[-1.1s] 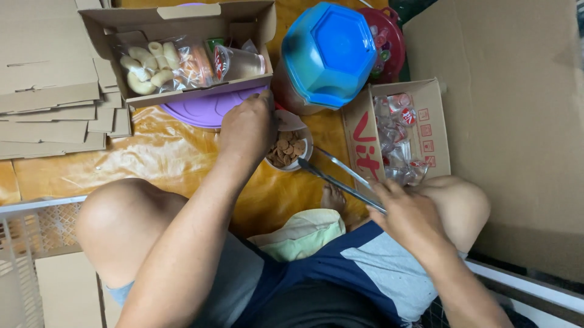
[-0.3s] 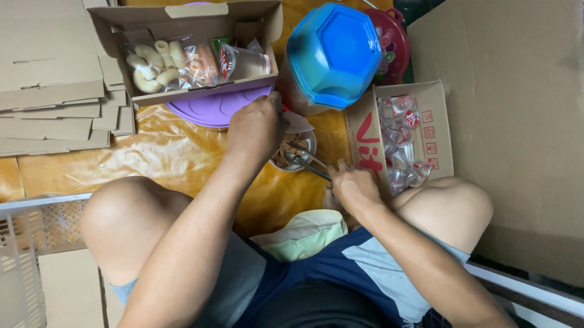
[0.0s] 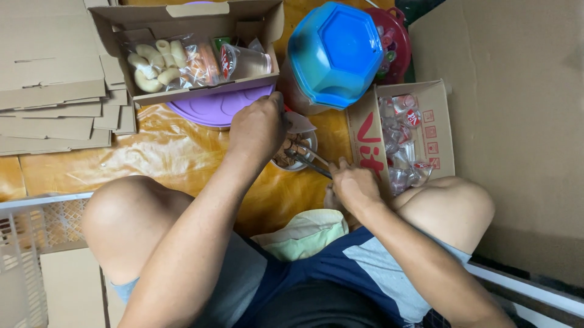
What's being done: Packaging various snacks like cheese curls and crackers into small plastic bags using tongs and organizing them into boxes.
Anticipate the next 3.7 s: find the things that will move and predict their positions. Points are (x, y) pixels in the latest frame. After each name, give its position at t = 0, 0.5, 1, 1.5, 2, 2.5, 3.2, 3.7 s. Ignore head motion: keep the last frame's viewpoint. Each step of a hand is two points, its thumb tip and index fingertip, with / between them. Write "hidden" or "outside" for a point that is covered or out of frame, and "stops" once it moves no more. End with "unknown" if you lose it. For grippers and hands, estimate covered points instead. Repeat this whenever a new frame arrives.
metal tongs: (316, 164) (315, 161) (372, 188) (353, 168) (336, 155) (404, 99) (350, 26) (352, 6)
small clear plastic bag: (298, 123) (299, 123) (296, 124) (296, 126) (300, 128) (300, 121) (298, 102) (298, 105)
left hand: (285, 118)/(278, 115) (284, 118)/(278, 114) (279, 120)/(274, 114) (283, 123)/(283, 112) (286, 123)/(284, 116) (292, 107)/(289, 114) (283, 78)/(288, 83) (282, 84)/(286, 88)
right hand: (340, 181)/(331, 167) (333, 186)/(329, 169) (405, 231)/(401, 199) (383, 202)/(385, 178) (354, 178)/(356, 152) (410, 149)/(421, 123) (348, 62)/(364, 44) (335, 78)/(329, 43)

